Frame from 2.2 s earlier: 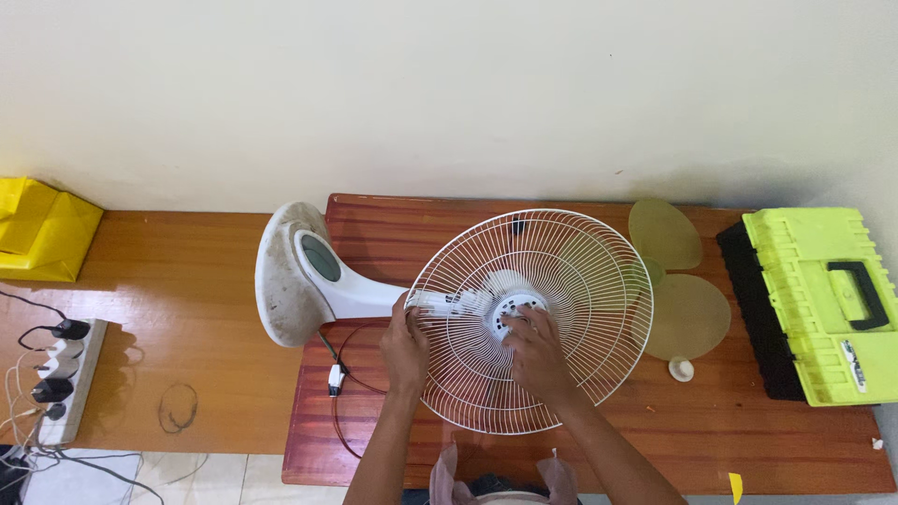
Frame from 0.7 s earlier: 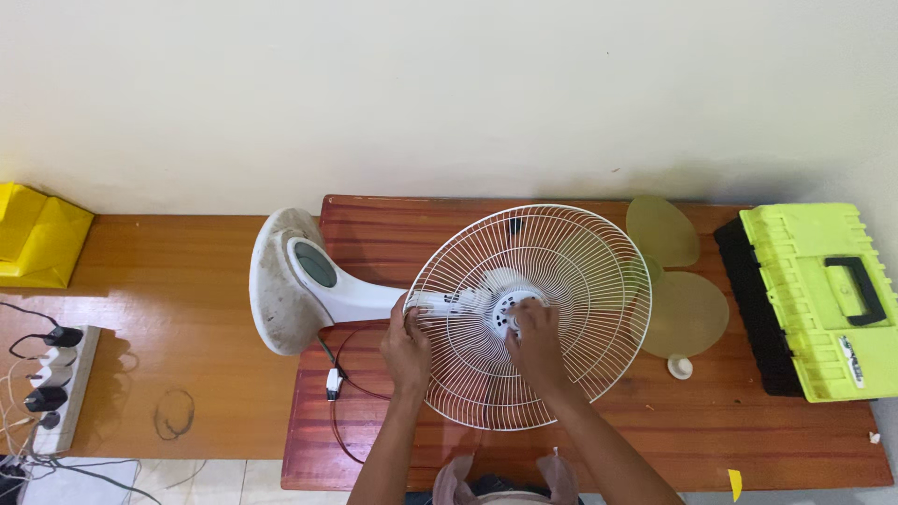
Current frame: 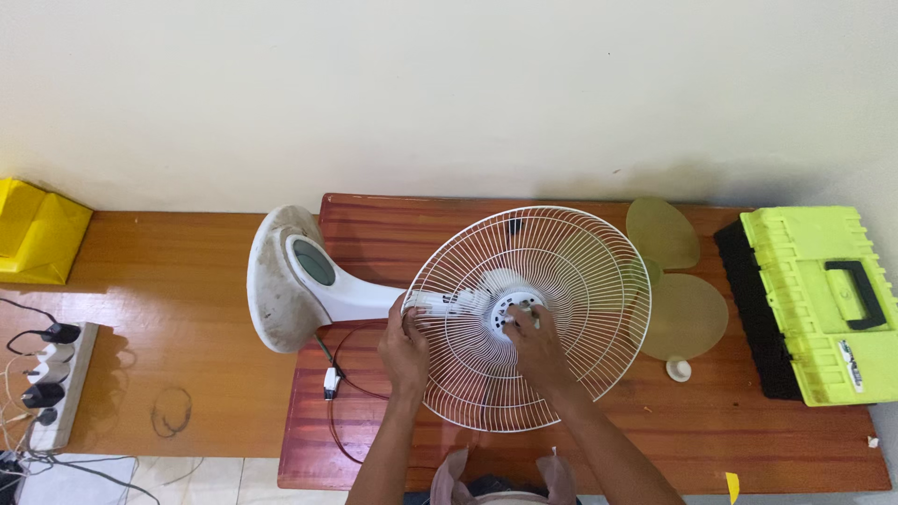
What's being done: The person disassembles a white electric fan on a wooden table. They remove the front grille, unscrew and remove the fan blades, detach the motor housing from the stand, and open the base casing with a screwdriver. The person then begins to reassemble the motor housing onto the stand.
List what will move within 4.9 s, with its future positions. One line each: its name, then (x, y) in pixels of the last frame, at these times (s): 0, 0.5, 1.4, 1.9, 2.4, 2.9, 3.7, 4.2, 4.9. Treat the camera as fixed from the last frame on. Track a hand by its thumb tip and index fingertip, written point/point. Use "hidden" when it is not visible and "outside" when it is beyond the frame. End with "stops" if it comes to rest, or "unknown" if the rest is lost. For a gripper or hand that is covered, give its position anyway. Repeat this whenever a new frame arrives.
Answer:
white fan stand with motor: (362, 299) (362, 299) (362, 299) (362, 299) (373, 310) (377, 313) (370, 313) (370, 318) (368, 286)
white wire fan grille: (522, 317) (522, 318) (524, 317) (519, 320) (524, 338) (525, 355) (524, 365) (522, 371) (561, 317)
white star-shaped lock nut: (523, 318) (520, 322) (523, 324) (612, 345) (657, 393) hidden hidden (649, 395) (649, 395)
left hand: (412, 312)/(405, 291) (412, 312)/(405, 292) (414, 313)/(406, 291) (410, 317)/(402, 296) (415, 328)/(405, 311) (416, 335)/(410, 319) (400, 353)/(407, 340) (364, 341)/(375, 325) (432, 295)/(434, 278)
right hand: (521, 343)/(506, 332) (512, 342)/(508, 320) (509, 337)/(517, 309) (591, 354)/(617, 327) (641, 388)/(654, 387) (635, 368)/(622, 377) (645, 381)/(634, 380) (644, 387)/(630, 388) (689, 366)/(669, 364)

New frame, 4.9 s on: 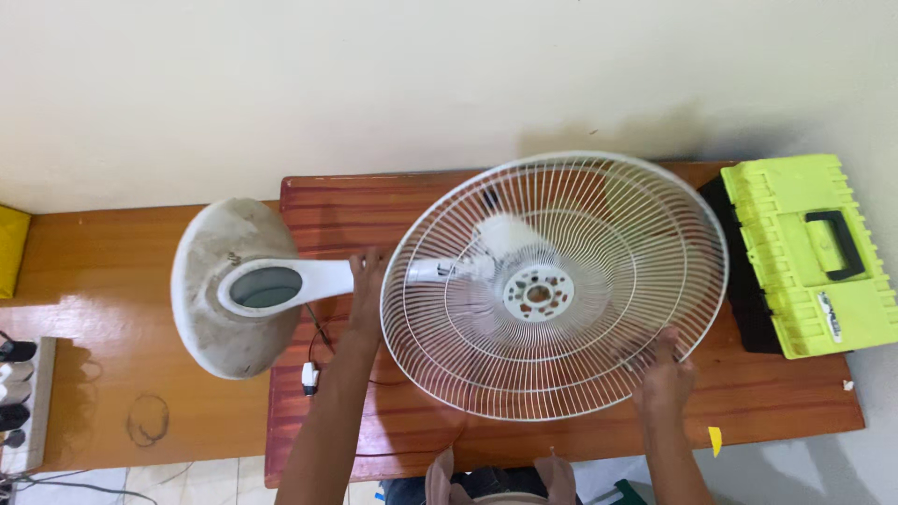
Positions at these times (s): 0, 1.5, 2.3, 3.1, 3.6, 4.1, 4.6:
white fan stand with motor: (344, 276) (391, 264) (385, 273) stops
white wire fan grille: (544, 290) (415, 203) (408, 211) (406, 292) (492, 372) (512, 372) (505, 370)
left hand: (412, 279)/(412, 262) (413, 294)/(410, 272) (250, 354)/(265, 312) (203, 433)/(225, 394) (346, 430)/(370, 404) (408, 378)/(424, 379) (408, 401)/(423, 390)
right hand: (671, 329)/(652, 328) (597, 251)/(579, 249) (586, 267)/(571, 259) (628, 310)/(613, 292) (592, 398)/(628, 383) (471, 498)/(461, 438) (496, 495)/(455, 460)

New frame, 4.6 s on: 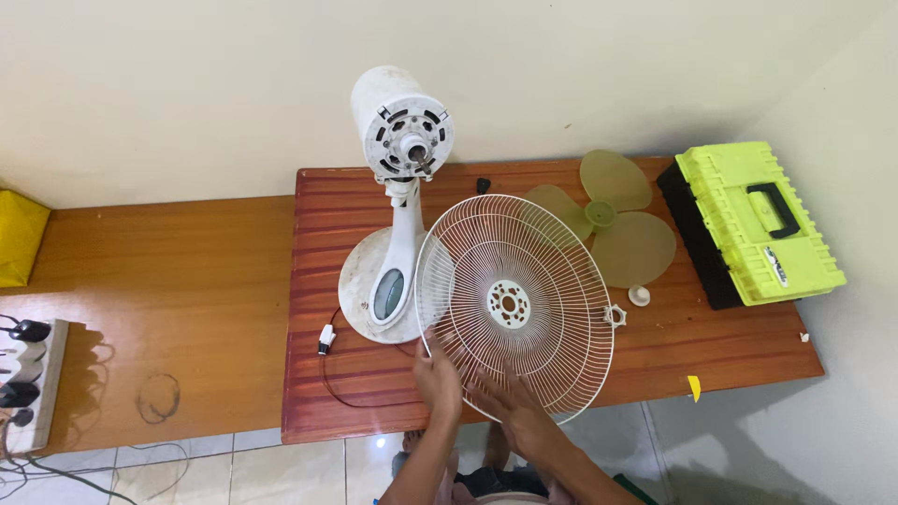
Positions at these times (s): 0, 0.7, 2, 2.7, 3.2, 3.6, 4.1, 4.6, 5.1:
white fan stand with motor: (404, 224) (404, 224) (414, 221) (389, 212) (391, 213) (399, 218) (378, 231) (379, 236) (353, 229)
white wire fan grille: (511, 304) (546, 264) (522, 250) stops
power cord with white inline switch: (327, 338) (327, 338) (330, 337) (176, 365) (52, 368) (180, 356) (147, 369) (123, 357) (100, 400)
left hand: (429, 333)/(439, 332) (469, 333)/(465, 321) (352, 361)/(357, 343) (177, 377)/(181, 363) (49, 381)/(43, 369) (237, 351)/(219, 334) (293, 290)/(331, 292) (188, 232)/(206, 227) (75, 332)/(123, 326)
right hand: (507, 420)/(470, 389) (538, 353)/(499, 328) (401, 218)/(425, 203) (386, 199)/(395, 201) (388, 205)/(399, 204) (391, 216)/(406, 210) (372, 238)/(379, 222) (366, 244)/(377, 230) (344, 226)/(366, 206)

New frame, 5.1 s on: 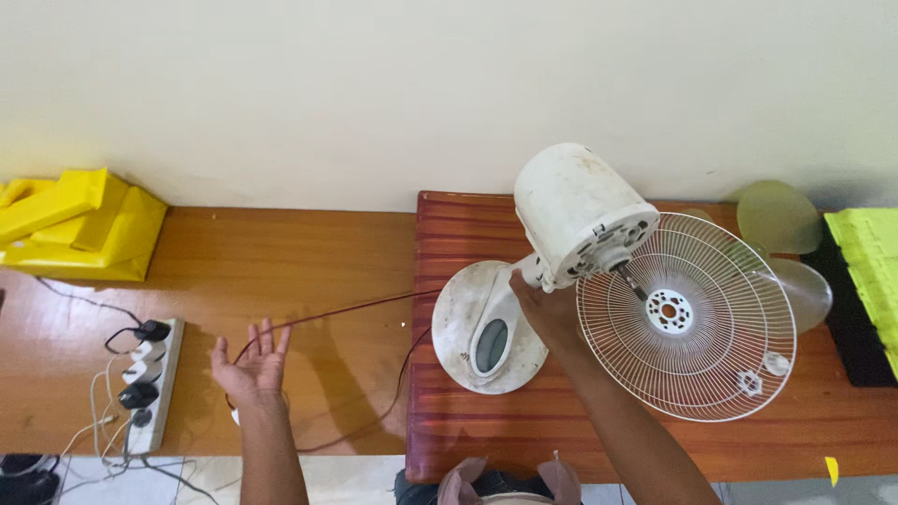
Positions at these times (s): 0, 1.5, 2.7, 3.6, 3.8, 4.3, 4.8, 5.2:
white fan stand with motor: (522, 281) (493, 320) (434, 337) (426, 347) (427, 338) (427, 326) stops
power cord with white inline switch: (237, 415) (230, 335) stops
left hand: (217, 343)/(249, 336) (518, 325)/(504, 275) (440, 334)/(463, 307) (443, 363)/(454, 328) (443, 343)/(457, 315) (444, 340)/(454, 301) (446, 337)/(449, 302) (330, 365)/(315, 346)
right hand: (513, 277)/(533, 255) (509, 294)/(513, 268) (560, 351)/(592, 320) (567, 344)/(581, 323) (562, 343)/(579, 324) (556, 344)/(580, 321) (557, 349)/(561, 336) (564, 348)/(563, 336)

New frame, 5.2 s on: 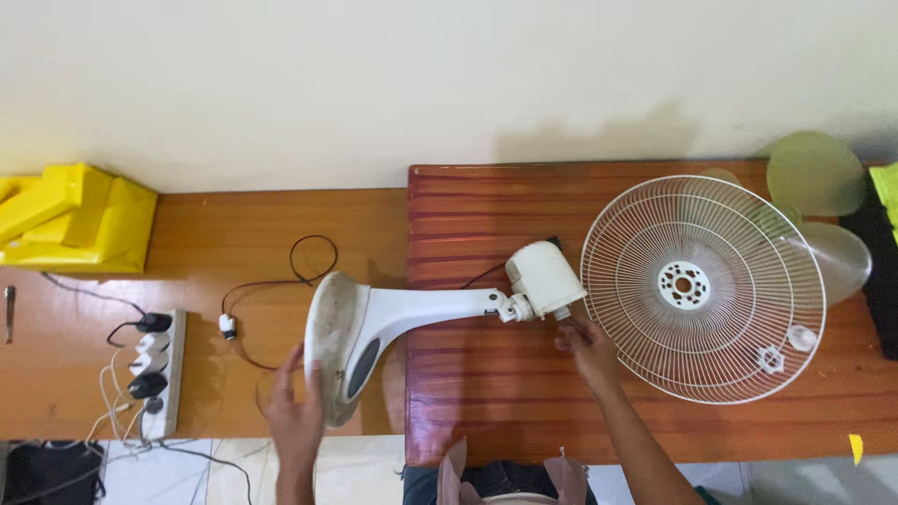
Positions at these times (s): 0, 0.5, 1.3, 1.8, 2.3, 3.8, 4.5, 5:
white fan stand with motor: (428, 307) (433, 315) (487, 289) (497, 285) stops
black toolbox with lime-green lid: (880, 252) (880, 252) (880, 252) (880, 252) outside outside stops
left hand: (317, 365)/(301, 346) (333, 355)/(324, 341) (464, 377)/(415, 346) (575, 361)/(573, 340) (852, 358)/(872, 332) outside (858, 327)/(872, 300) (867, 362)/(884, 337)
right hand: (569, 329)/(569, 316) (577, 316)/(575, 299) (567, 294)/(572, 275) (803, 327)/(817, 315) outside outside outside/(895, 255) outside

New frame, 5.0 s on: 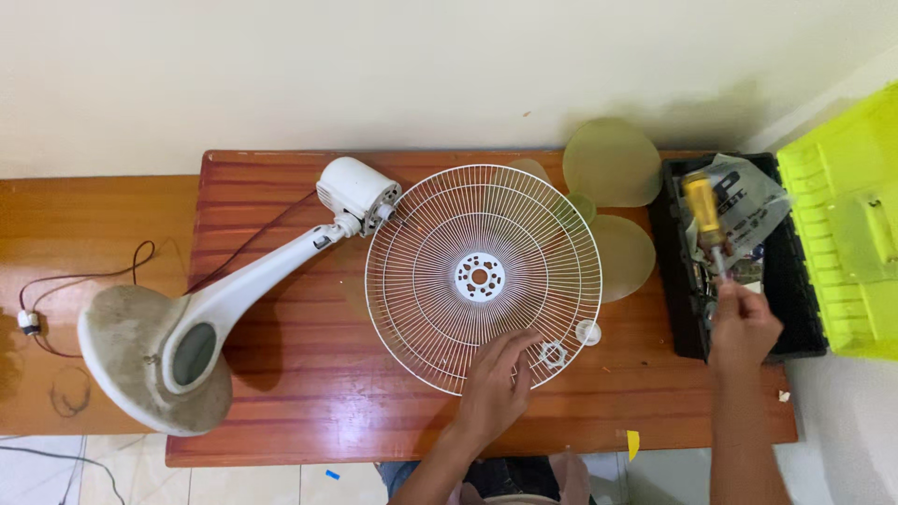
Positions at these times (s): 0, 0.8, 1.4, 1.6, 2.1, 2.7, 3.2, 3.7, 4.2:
white fan stand with motor: (253, 281) (253, 281) (253, 281) (249, 284) (290, 287) (298, 293) (300, 294) (300, 289) (267, 281)
yellow-handled screwdriver: (709, 227) (309, 358) (248, 404) (213, 410) (237, 433) (287, 453) (277, 469) (275, 464) (205, 445)
left hand: (526, 358)/(537, 334) (269, 387)/(279, 352) (93, 456)/(90, 436) outside (85, 359)/(84, 346) (53, 394)/(58, 378) (114, 427)/(90, 377) (170, 404)/(109, 371) (86, 392)/(5, 355)
right hand: (726, 283)/(720, 285) (332, 383)/(341, 357) (244, 384)/(248, 373) (175, 443)/(216, 404) (216, 449)/(237, 420) (264, 451)/(278, 443) (257, 456)/(269, 456) (256, 453)/(267, 453) (170, 448)/(197, 432)

